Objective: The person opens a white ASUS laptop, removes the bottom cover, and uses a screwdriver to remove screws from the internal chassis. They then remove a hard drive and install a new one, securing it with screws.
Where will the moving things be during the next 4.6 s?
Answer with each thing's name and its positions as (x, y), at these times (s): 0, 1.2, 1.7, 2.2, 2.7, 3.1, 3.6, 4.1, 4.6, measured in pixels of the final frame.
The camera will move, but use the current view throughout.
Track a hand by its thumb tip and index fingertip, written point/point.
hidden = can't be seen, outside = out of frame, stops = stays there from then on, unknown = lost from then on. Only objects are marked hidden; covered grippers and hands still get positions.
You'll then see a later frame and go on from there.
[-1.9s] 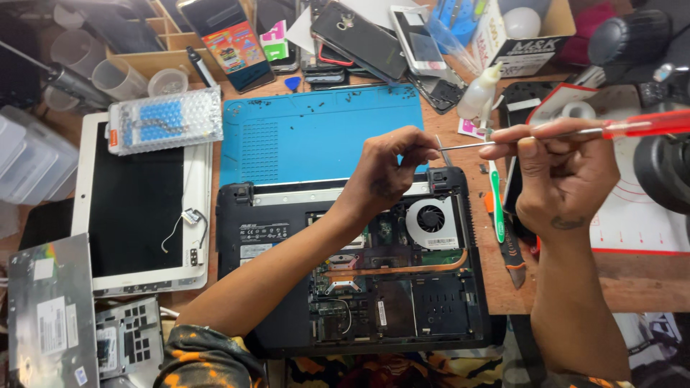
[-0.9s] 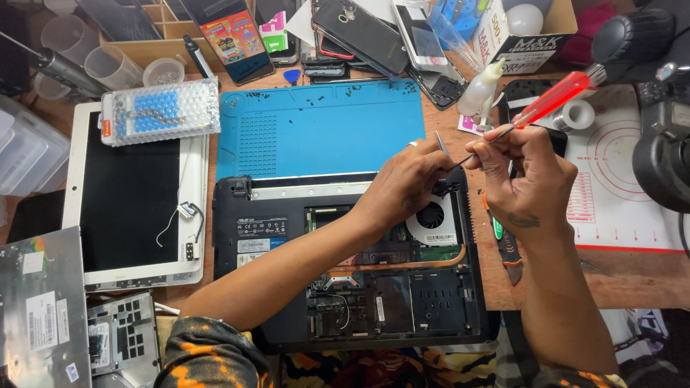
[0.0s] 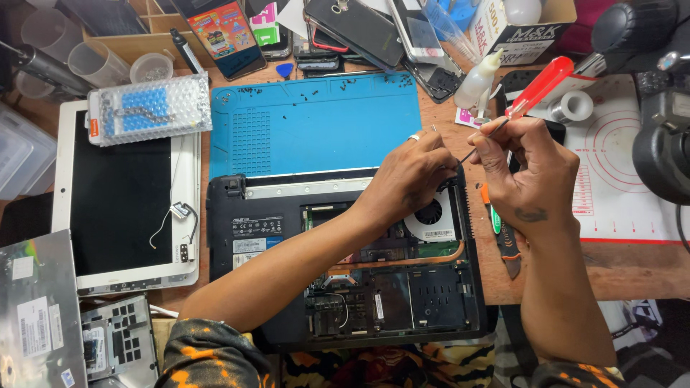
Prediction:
red-handled screwdriver: (517, 109) (507, 113) (501, 112) (500, 110) (518, 116) (504, 118) (515, 129) (513, 147) (546, 134)
left hand: (451, 175)/(450, 168) (438, 171)/(441, 167) (442, 169)/(443, 168) (445, 167)/(447, 163) (455, 177)/(458, 173) (455, 180)/(460, 175) (441, 166)/(457, 160) (509, 176)/(501, 129) (545, 152)/(573, 114)
right hand: (476, 137)/(493, 137) (467, 139)/(480, 134) (468, 139)/(480, 133) (470, 137)/(486, 130) (483, 144)/(500, 136) (475, 149)/(491, 141) (484, 157)/(485, 145) (467, 156)/(487, 159) (483, 168)/(488, 157)

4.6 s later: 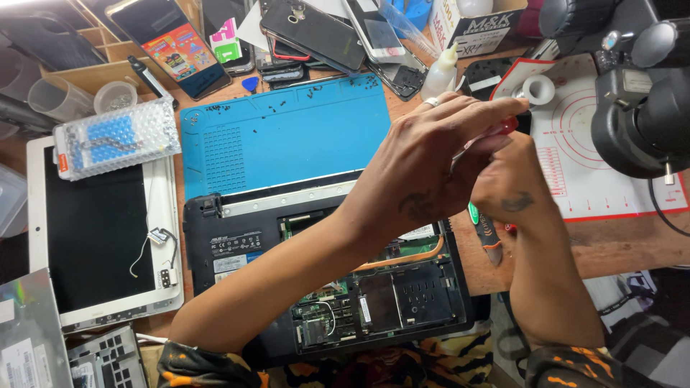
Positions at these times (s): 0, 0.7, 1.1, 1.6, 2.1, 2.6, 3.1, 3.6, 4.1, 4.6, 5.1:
red-handled screwdriver: (505, 126) (467, 147) (479, 136) (501, 124) (495, 109) (555, 118) (424, 113) (337, 83) (345, 95) (320, 156) (300, 153)
left hand: (500, 147)/(520, 108) (503, 146)/(522, 123) (527, 143)/(509, 118) (535, 140)/(532, 114) (508, 126)/(501, 108) (266, 168)/(268, 162) (277, 184)/(272, 183) (274, 182)/(269, 188) (272, 183)/(261, 177) (262, 183)/(255, 179) (217, 208)/(220, 203)
right hand: (453, 163)/(457, 152) (457, 161)/(466, 162) (463, 156)/(460, 146) (466, 164)/(460, 162) (451, 150)/(462, 156) (480, 140)/(485, 137) (384, 114)/(389, 107) (316, 93)/(321, 88) (312, 107)/(318, 102) (289, 171)/(291, 158) (263, 178)/(266, 165)

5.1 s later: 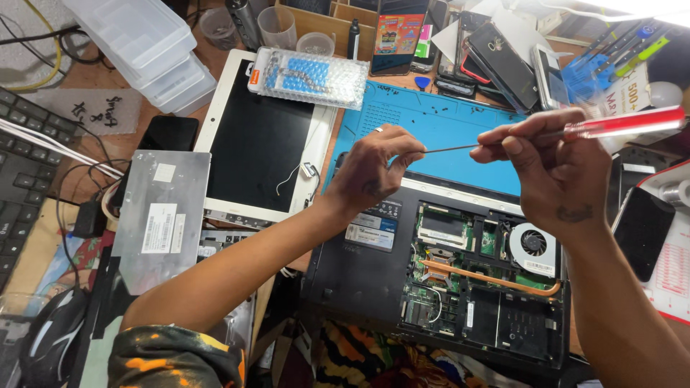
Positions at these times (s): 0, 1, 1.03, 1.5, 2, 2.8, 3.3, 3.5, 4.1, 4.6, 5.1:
red-handled screwdriver: (571, 130) (478, 111) (478, 112) (485, 104) (389, 121) (373, 117) (369, 117) (371, 113) (376, 114) (380, 117) (374, 112)
left hand: (418, 155)/(420, 152) (359, 171)/(363, 163) (360, 171)/(364, 164) (362, 169)/(366, 162) (357, 165)/(354, 161) (348, 170)/(353, 163) (353, 164)/(353, 162) (350, 162)/(354, 163) (332, 165)/(348, 151) (350, 112)/(340, 96) (371, 110)/(400, 70)
right hand: (511, 140)/(518, 131) (420, 130)/(432, 127) (419, 131)/(431, 127) (424, 127)/(437, 122) (365, 141)/(374, 131) (355, 138)/(364, 133) (354, 139)/(364, 134) (357, 137)/(366, 130) (362, 141)/(360, 134) (351, 142)/(371, 145) (361, 135)/(359, 125)

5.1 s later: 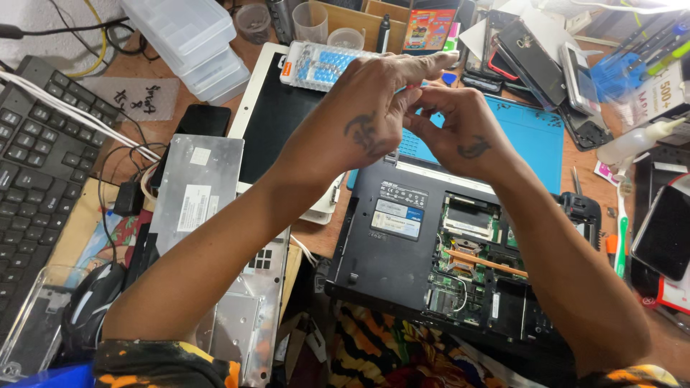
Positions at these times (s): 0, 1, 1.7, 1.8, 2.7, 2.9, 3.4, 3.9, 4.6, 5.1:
red-handled screwdriver: (416, 99) (415, 102) (412, 94) (416, 97) outside outside outside outside outside outside
left hand: (416, 95)/(447, 57) (435, 80)/(453, 61) (436, 84)/(428, 74) (444, 92)/(440, 80) (523, 114)/(526, 109) (523, 113)/(529, 111) (516, 111)/(523, 109) (539, 95)/(545, 92) (545, 139)/(546, 137) (561, 138)/(554, 138)
right hand: (399, 122)/(397, 113) (401, 128)/(398, 112) (394, 130)/(406, 123) (404, 134)/(402, 124) (679, 146)/(668, 143) (665, 156)/(661, 152) (652, 158)/(653, 152) (650, 159)/(649, 153) (651, 152)/(645, 148) (669, 152)/(660, 147)

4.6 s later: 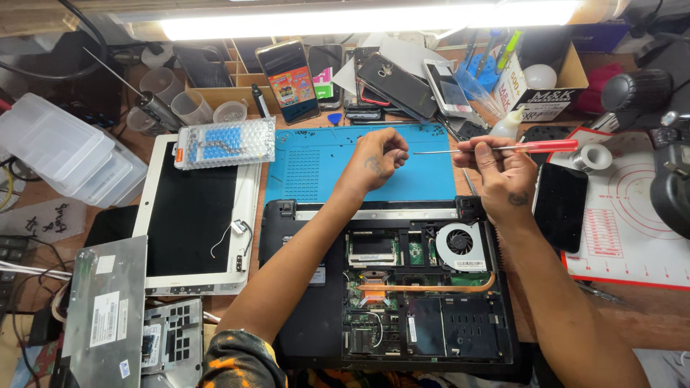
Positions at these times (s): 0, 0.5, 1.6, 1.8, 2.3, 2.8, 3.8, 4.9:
red-handled screwdriver: (515, 148) (520, 146) (525, 147) (515, 146) (396, 160) (235, 146) (222, 144) (224, 153)
left hand: (405, 152)/(405, 151) (413, 149)/(410, 150) (409, 152)/(408, 155) (401, 156)/(400, 154) (318, 169)/(320, 173) (243, 208)/(244, 198) (229, 223)/(231, 220) (229, 220)/(234, 219)
right hand: (480, 145)/(475, 142) (493, 141)/(486, 138) (488, 144)/(485, 144) (474, 142)/(474, 144) (359, 168)/(354, 168) (227, 175)/(228, 174) (223, 174)/(220, 174) (221, 185)/(227, 183)

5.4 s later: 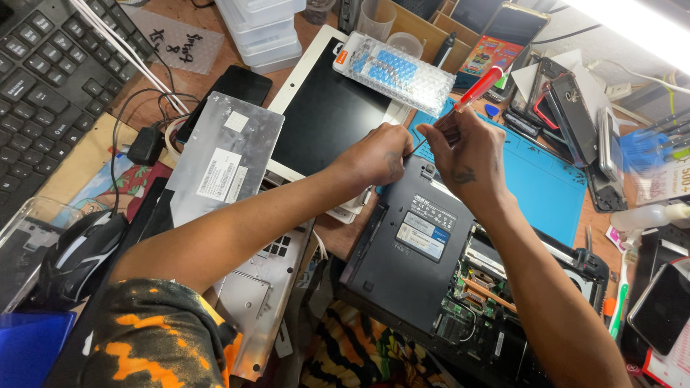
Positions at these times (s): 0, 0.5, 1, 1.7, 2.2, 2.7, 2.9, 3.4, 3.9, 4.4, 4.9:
left hand: (395, 162)/(398, 167) (411, 167)/(407, 153) (409, 165)/(404, 154) (420, 153)/(415, 147) (422, 147)/(423, 146) (436, 141)/(431, 140) (443, 137)/(452, 132) (439, 107)/(450, 88) (517, 73)/(506, 60) (499, 100)/(480, 80) (495, 98)/(519, 67)
right hand: (423, 128)/(438, 131) (439, 124)/(439, 122) (420, 126)/(437, 129) (422, 132)/(437, 125) (439, 110)/(457, 115) (440, 116)/(456, 115) (433, 122)/(451, 119) (429, 122)/(453, 133) (437, 130)/(433, 127) (438, 126)/(447, 132) (452, 117)/(451, 122)

